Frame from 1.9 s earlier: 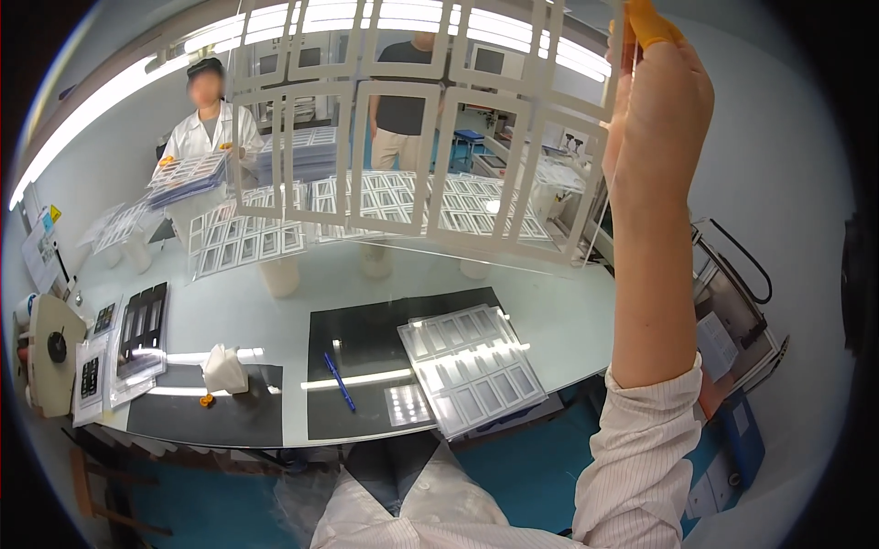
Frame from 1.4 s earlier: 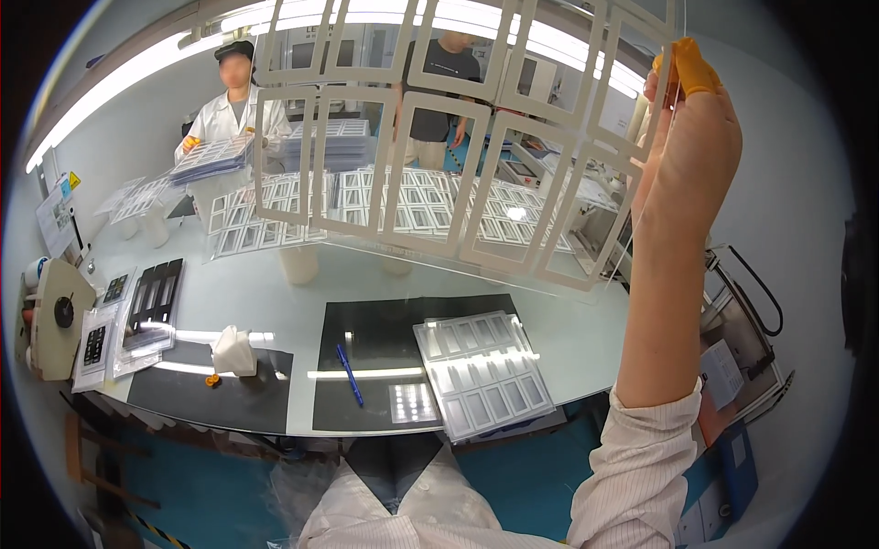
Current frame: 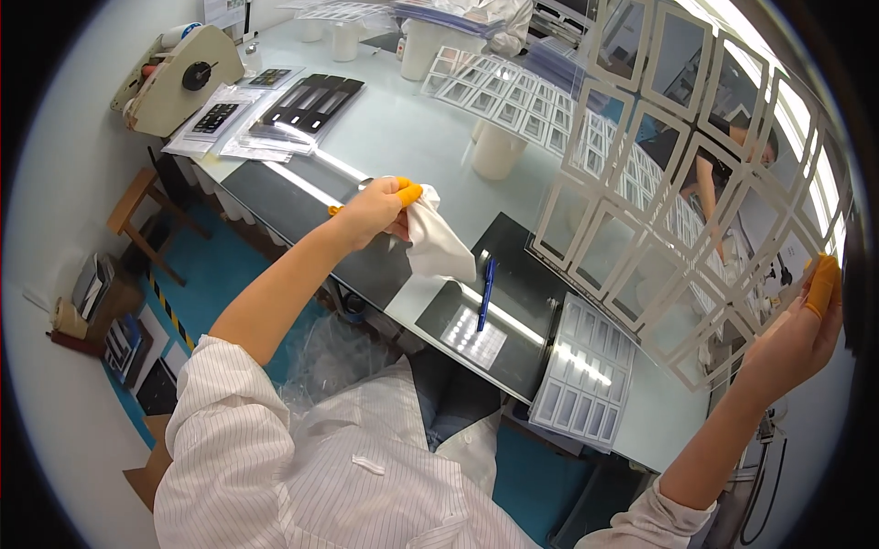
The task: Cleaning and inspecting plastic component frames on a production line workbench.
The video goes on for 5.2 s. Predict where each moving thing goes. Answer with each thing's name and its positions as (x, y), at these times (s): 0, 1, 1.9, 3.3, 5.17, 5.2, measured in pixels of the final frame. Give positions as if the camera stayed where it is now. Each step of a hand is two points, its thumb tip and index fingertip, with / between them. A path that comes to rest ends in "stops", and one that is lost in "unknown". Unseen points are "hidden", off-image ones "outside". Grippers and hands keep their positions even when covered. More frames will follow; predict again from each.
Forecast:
clear plastic sheet with white frames: (680, 199) (701, 201) (798, 225) (787, 183) (797, 206) (797, 206)
white wiping cloth: (434, 240) (413, 245) (410, 197) (686, 401) (743, 366) (737, 372)
left hand: (419, 192)/(426, 202) (386, 197)/(402, 194) (379, 193)/(385, 183) (721, 425)/(732, 397) (687, 388)/(745, 382) (685, 389)/(743, 382)

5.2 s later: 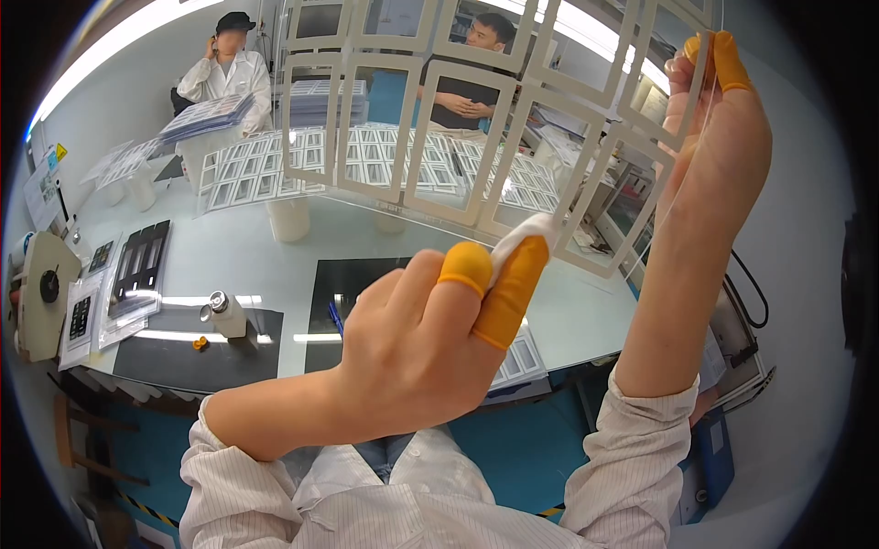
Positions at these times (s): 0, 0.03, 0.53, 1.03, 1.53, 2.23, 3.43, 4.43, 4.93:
clear plastic sheet with white frames: (481, 75) (481, 75) (440, 87) (417, 76) (398, 96) (474, 79) (477, 113) (464, 224) (440, 231)
white wiping cloth: (519, 239) (517, 248) (432, 306) (442, 338) (456, 317) (506, 187) (436, 346) (270, 352) (167, 290)
left hand: (471, 297)/(508, 253) (471, 299)/(507, 255) (463, 248)/(487, 201) (436, 327)/(474, 288) (441, 305)/(472, 274) (464, 276)/(463, 232) (419, 393)/(427, 363) (257, 355)/(244, 320) (129, 279)/(122, 238)
right hand: (719, 65)/(696, 54) (718, 63)/(696, 54) (705, 81)/(698, 60) (684, 72)/(669, 57) (667, 91)/(653, 60) (732, 78)/(711, 59) (686, 129)/(681, 121) (622, 256)/(634, 243) (624, 249)/(635, 236)

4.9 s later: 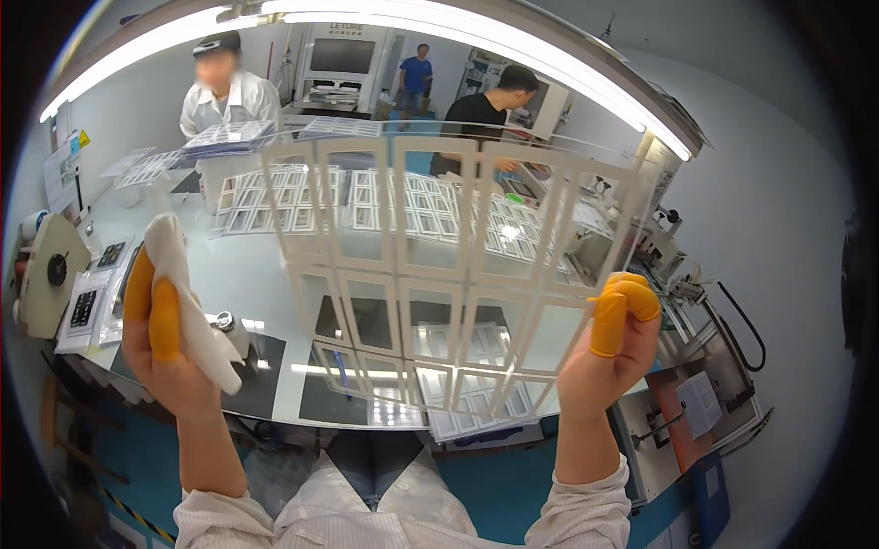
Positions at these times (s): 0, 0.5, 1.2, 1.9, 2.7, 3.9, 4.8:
clear plastic sheet with white frames: (439, 281) (465, 281) (381, 330) (365, 348) (501, 261) (526, 232) (514, 230)
white wiping cloth: (190, 302) (236, 301) (398, 268) (378, 194) hidden (510, 285) (513, 285)
left hand: (156, 285)/(152, 247) (213, 281)/(226, 253) (383, 220)/(421, 213) (325, 154)/(407, 145) (472, 384)/(455, 374) (512, 261)/(521, 263) (515, 263)/(522, 263)
right hand: (603, 304)/(615, 292) (653, 288)/(647, 273) (598, 298)/(587, 273) (557, 314)/(553, 294) (563, 282)/(563, 289) (451, 468)/(453, 458) (438, 470)/(443, 465)

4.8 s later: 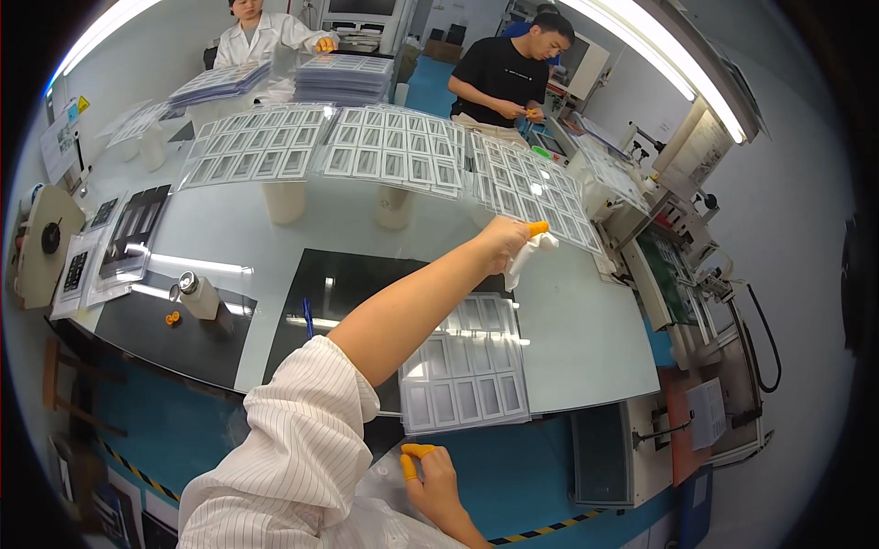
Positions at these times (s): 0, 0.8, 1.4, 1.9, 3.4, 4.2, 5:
white wiping cloth: (526, 255) (534, 241) (522, 255) (455, 341) (194, 291) stops
clear plastic sheet with white frames: (463, 362) (463, 362) (463, 362) (463, 362) (463, 362) (362, 396) (326, 426)
left hand: (531, 230)/(540, 230) (530, 216)/(537, 219) (522, 229)/(534, 225) (483, 313)/(478, 326) (195, 286)/(188, 275) (294, 400)/(311, 392) (382, 368)/(380, 345)
right hand: (408, 465)/(415, 460) (412, 468)/(417, 458) (412, 468)/(418, 460) (421, 453)/(427, 439) (421, 433)/(426, 414) (458, 408)/(496, 384) (383, 436)/(390, 403)

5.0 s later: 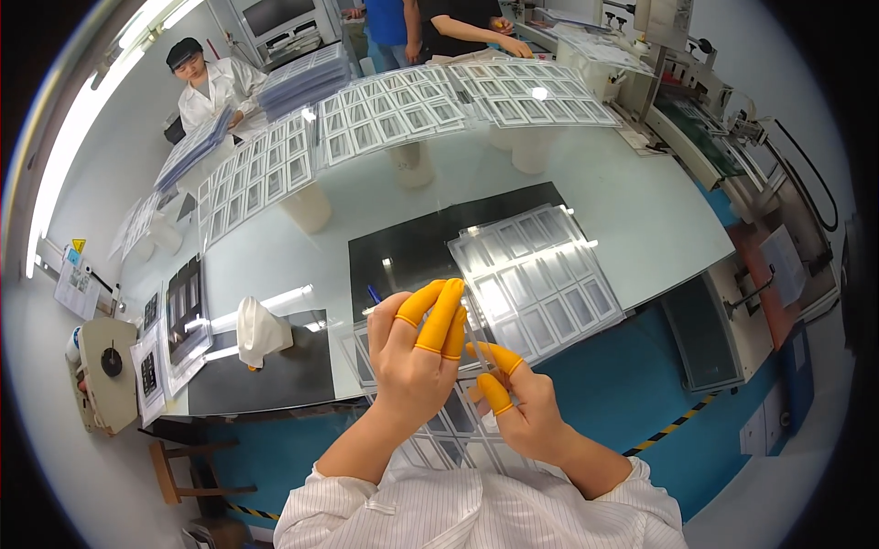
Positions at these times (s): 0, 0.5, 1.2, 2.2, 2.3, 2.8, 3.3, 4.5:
clear plastic sheet with white frames: (433, 398) (436, 402) (444, 388) (447, 389) (444, 392) (448, 378) (520, 285) (564, 281)
transparent protective film: hidden hidden (443, 333) (486, 421) (490, 432) (485, 456) (390, 476) (376, 467)
left hand: (460, 319)/(449, 297) (448, 326)/(444, 307) (458, 378)/(454, 367) (468, 440)/(451, 448) (465, 455)/(451, 464) (440, 488)/(425, 494) (386, 480)/(387, 478) (390, 505)/(389, 506)
right hand: (486, 387)/(482, 350) (487, 387)/(479, 355) (495, 371)/(490, 349) (494, 361)/(496, 357) (494, 370)/(495, 366) (503, 335)/(503, 339) (628, 241)/(618, 246) (681, 254)/(661, 258)

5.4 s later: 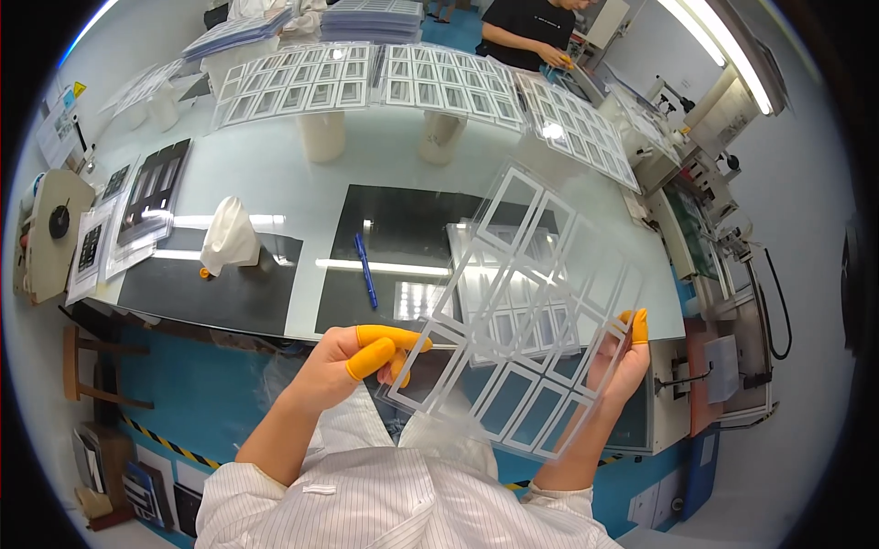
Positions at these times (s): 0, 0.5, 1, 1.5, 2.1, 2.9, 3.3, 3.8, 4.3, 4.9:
clear plastic sheet with white frames: (519, 316) (506, 293) (522, 257) (537, 272) (521, 368) (481, 319) (591, 270) (701, 234) (709, 216) (726, 120)
transparent protective film: hidden hidden hidden hidden hidden (522, 286) (494, 374) (284, 456) hidden hidden
left hand: (383, 349)/(406, 347) (423, 345)/(428, 320) (469, 356)/(477, 333) (510, 378)/(515, 345) (501, 301)/(528, 289) (519, 364)/(513, 340) (444, 383)/(420, 387) (284, 469)/(277, 466) (271, 456)/(266, 451) (334, 366)/(338, 359)
right hand: (647, 320)/(632, 317) (633, 277)/(636, 268) (508, 229)/(551, 235) (600, 266)/(615, 286) (562, 350)/(583, 355) (582, 329)/(602, 329) (691, 285)/(687, 277) (767, 309)/(770, 297) (816, 282)/(813, 272) unknown

